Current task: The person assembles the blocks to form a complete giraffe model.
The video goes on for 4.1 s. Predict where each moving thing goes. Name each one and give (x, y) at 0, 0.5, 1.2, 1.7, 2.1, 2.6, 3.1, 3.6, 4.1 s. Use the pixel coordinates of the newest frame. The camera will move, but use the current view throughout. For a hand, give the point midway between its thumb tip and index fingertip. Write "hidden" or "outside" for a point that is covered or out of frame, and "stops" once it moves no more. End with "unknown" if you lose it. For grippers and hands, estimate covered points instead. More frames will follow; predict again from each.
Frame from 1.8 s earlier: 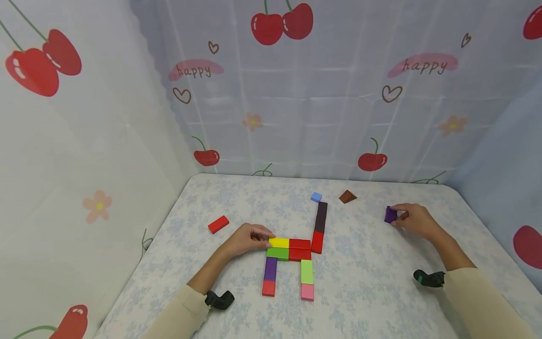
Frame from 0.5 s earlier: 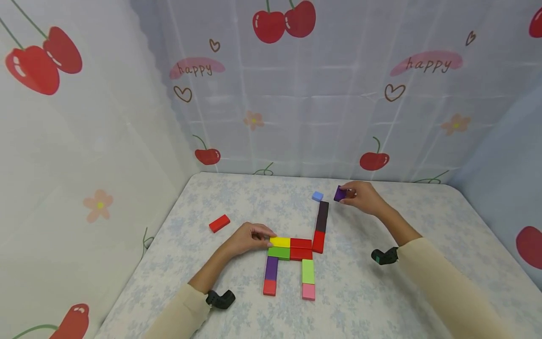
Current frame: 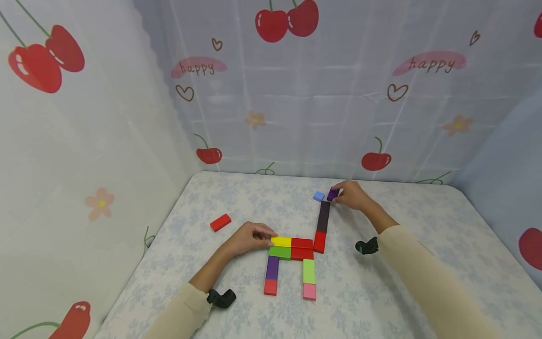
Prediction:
small light blue block: (318, 196) (318, 196) (318, 196) (318, 196) (317, 196) (315, 197) (325, 186) stops
right hand: (335, 196) (334, 196) (330, 194) (327, 194) (321, 195) (318, 195) (327, 185) (334, 185) (335, 185)

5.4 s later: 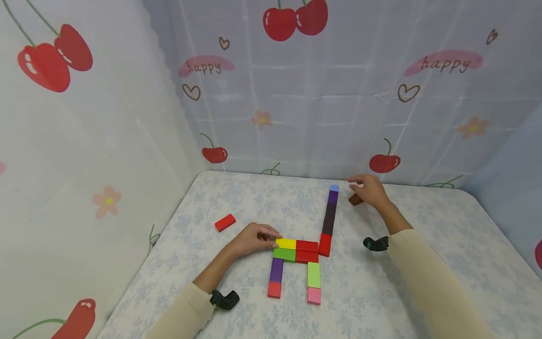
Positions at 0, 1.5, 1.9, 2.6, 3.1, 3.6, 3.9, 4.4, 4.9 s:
brown wedge-shaped block: (355, 200) (355, 197) (354, 195) (348, 190) stops
right hand: (352, 184) (360, 192) (359, 194) (353, 189) (354, 190) (354, 189) (354, 189) (354, 189) (361, 192)

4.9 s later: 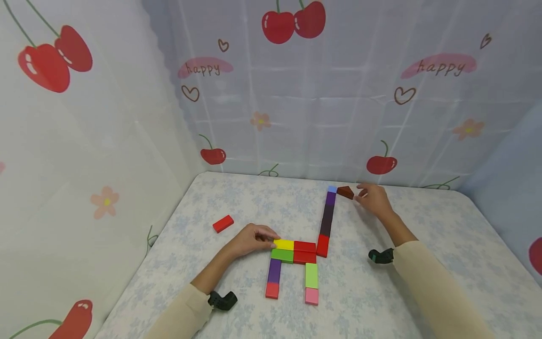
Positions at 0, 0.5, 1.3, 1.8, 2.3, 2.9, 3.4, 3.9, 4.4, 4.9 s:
red rectangular block: (223, 224) (223, 224) (223, 224) (223, 224) (223, 224) (223, 224) (226, 224) (228, 227) (240, 237) (248, 242)
left hand: (279, 243) (280, 243) (280, 243) (280, 243) (269, 230) (228, 210) (228, 222) (233, 227) (243, 236) (251, 243)
right hand: (358, 193) (356, 211) (328, 246) (326, 252) stops

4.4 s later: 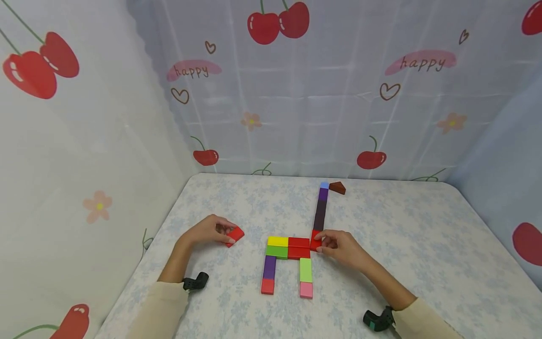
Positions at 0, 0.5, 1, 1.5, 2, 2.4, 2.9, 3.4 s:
red rectangular block: (235, 235) (242, 240) (250, 241) (255, 242) stops
left hand: (237, 235) (246, 242) (251, 244) (256, 244) stops

